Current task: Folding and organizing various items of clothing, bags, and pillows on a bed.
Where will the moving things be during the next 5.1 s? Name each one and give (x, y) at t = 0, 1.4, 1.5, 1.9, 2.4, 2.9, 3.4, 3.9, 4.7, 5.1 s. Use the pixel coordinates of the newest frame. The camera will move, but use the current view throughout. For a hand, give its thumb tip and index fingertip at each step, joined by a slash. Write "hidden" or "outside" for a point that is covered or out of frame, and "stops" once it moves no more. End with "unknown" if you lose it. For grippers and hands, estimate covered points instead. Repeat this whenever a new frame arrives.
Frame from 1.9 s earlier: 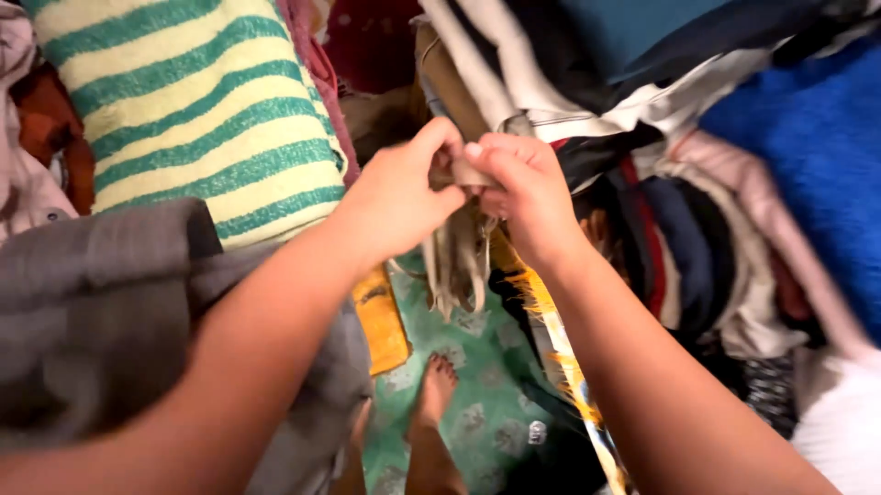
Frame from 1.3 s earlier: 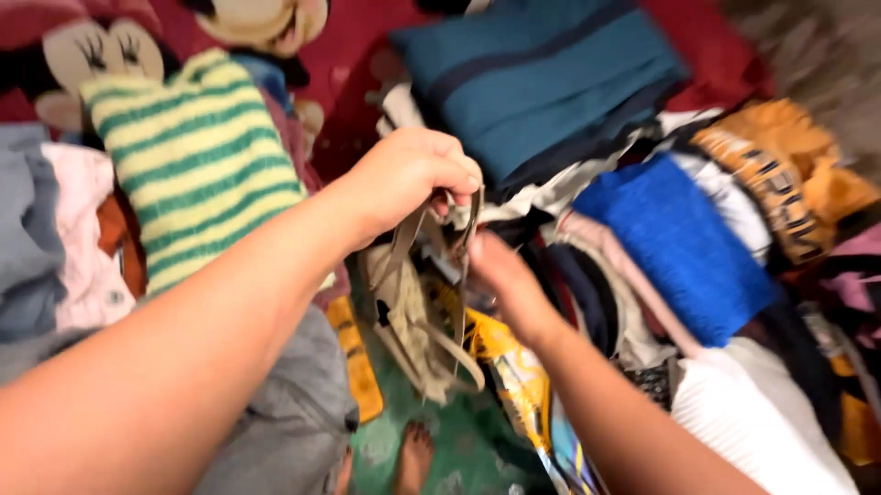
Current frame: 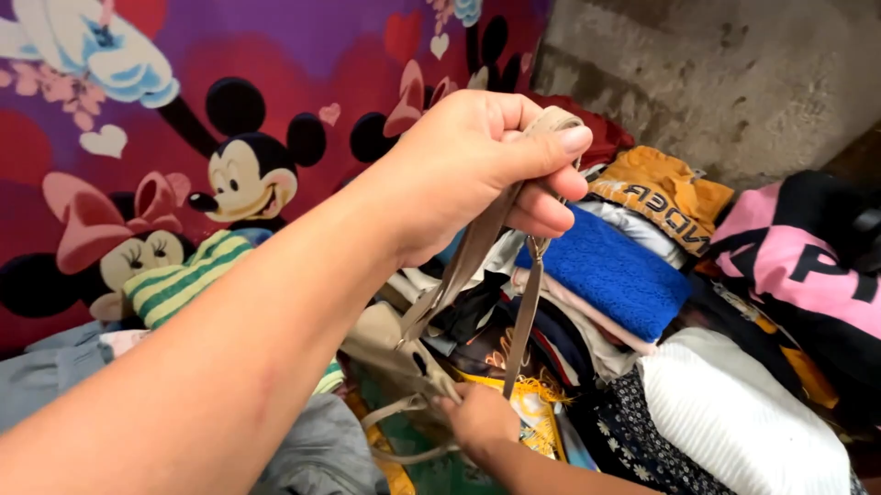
beige monogram handbag: (399, 364) (399, 398) (408, 413) (462, 427) outside outside outside hidden hidden hidden
left hand: (577, 130)/(575, 155) (430, 223)/(492, 268) (462, 217)/(505, 268) (427, 186)/(467, 197) (581, 388)/(600, 395) outside unknown
right hand: (435, 402)/(448, 406) (482, 259)/(463, 291) (484, 255)/(467, 279) (501, 338)/(496, 269) outside outside unknown

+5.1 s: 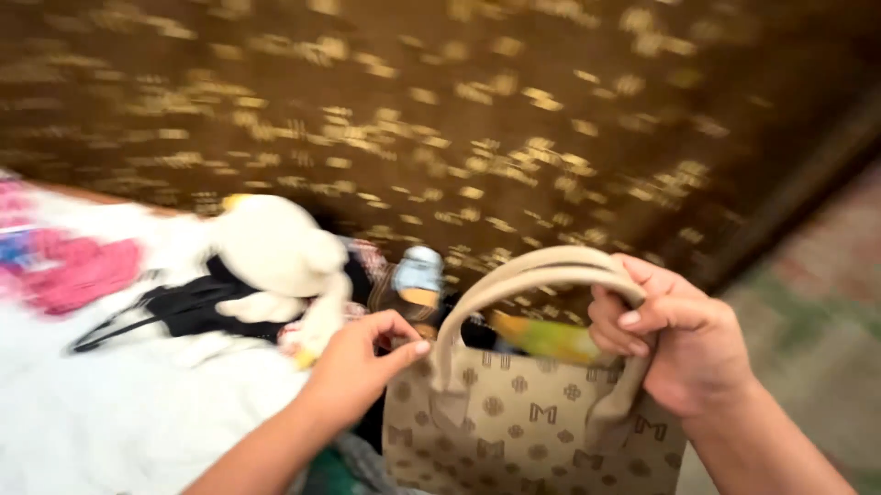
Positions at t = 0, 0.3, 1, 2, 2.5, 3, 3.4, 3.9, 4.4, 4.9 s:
beige monogram handbag: (523, 426) (397, 377) (203, 373) (210, 392) (182, 382) stops
white plush goose: (275, 254) (275, 254) (275, 254) (275, 254) (275, 254) (275, 261) (264, 253) (88, 195) outside outside
left hand: (424, 351)/(414, 352) (267, 344)/(259, 313) (87, 360)/(29, 331) (129, 293)/(105, 298) (214, 265)/(199, 272) (205, 261)/(195, 268) (186, 254)/(176, 261) (65, 186)/(14, 185) outside outside
right hand: (635, 319)/(608, 300) (413, 263)/(395, 244) (149, 285)/(149, 265) (176, 308)/(178, 299) (256, 263)/(262, 240) (301, 274)/(308, 280) (276, 236)/(278, 243) outside outside outside

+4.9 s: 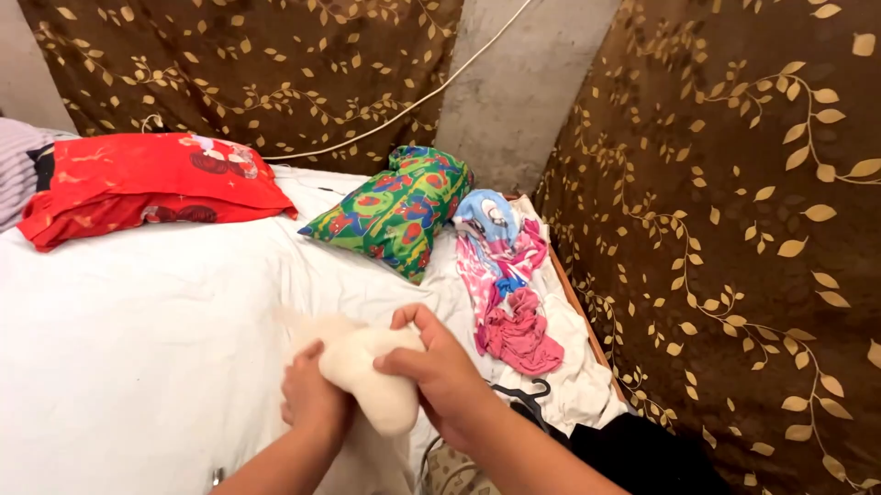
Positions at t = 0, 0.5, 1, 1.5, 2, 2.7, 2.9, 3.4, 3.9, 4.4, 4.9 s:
white plush goose: (358, 385) (361, 430) (315, 388) (327, 434) stops
green Spider-Man pillow: (396, 213) (396, 213) (396, 213) (396, 213) (396, 213) (396, 213) (396, 213) (396, 213) (389, 232) (379, 231) (383, 250)
left hand: (357, 356)/(340, 344) (375, 372)/(350, 385) (284, 322)/(290, 345) (289, 354)/(307, 361) (316, 296)/(321, 307) (352, 284)/(356, 284) (345, 293)/(353, 294) (329, 316)/(339, 319) (317, 336)/(328, 340) (343, 323)/(353, 327) (342, 314)/(350, 347)
right hand: (379, 361)/(394, 329) (453, 342)/(444, 337) (424, 383)/(422, 373) (436, 386)/(434, 376) (443, 342)/(442, 335) (433, 295)/(431, 292) (425, 282)/(425, 285) (416, 276)/(414, 274) (418, 270)/(417, 268) (421, 271)/(420, 270) (416, 330)/(414, 335)

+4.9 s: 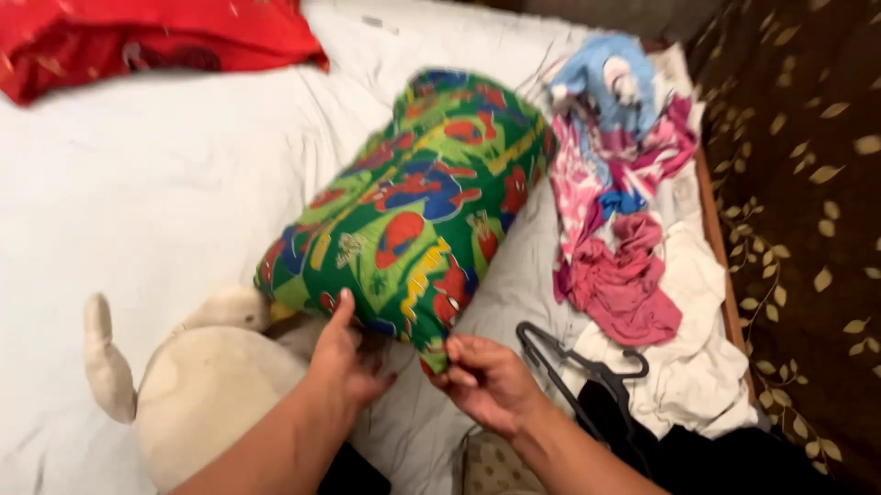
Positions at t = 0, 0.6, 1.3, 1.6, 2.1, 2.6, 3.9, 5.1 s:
green Spider-Man pillow: (410, 206) (442, 351) (340, 438) (292, 413) outside hidden outside outside
left hand: (347, 288)/(366, 318) (390, 316)/(391, 320) (370, 294)/(379, 342) (216, 303)/(232, 394) unknown
right hand: (458, 346)/(453, 355) (568, 397)/(559, 415) (688, 352)/(648, 347) (511, 429)/(533, 323) (357, 465)/(388, 375) unknown

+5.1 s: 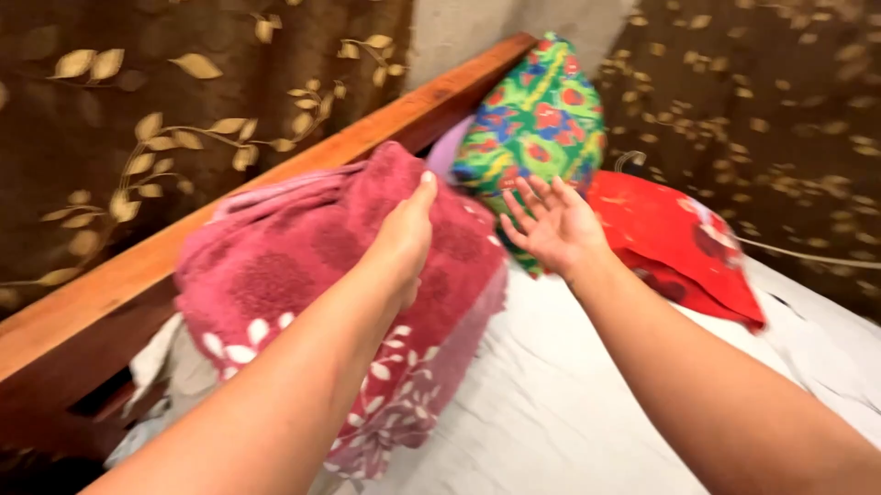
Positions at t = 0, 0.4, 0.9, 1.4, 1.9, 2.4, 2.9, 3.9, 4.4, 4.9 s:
left hand: (429, 176)/(417, 201) (565, 234)/(556, 255) (808, 455)/(744, 426) outside outside unknown
right hand: (556, 180)/(532, 180) (707, 239)/(674, 236) outside outside unknown

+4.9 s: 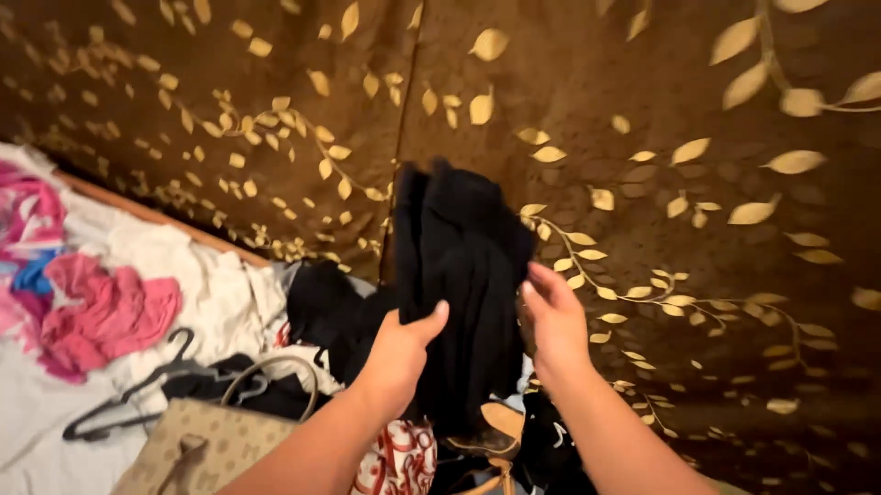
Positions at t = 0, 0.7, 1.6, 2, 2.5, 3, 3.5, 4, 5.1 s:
black pants: (461, 282) (578, 247) (740, 429) (695, 440) (833, 369) (779, 417) (783, 349) (684, 390) (614, 402)
left hand: (444, 303)/(460, 305) (504, 141)/(550, 170) (750, 275)/(750, 329) (757, 346)/(756, 351) (774, 360)/(762, 366) outside outside (720, 235)/(701, 232) (767, 296)/(628, 199)
right hand: (527, 286)/(527, 269) (792, 225)/(729, 191) outside/(861, 331) outside/(841, 375) outside outside outside (880, 349)/(820, 315) (755, 415)/(849, 261)

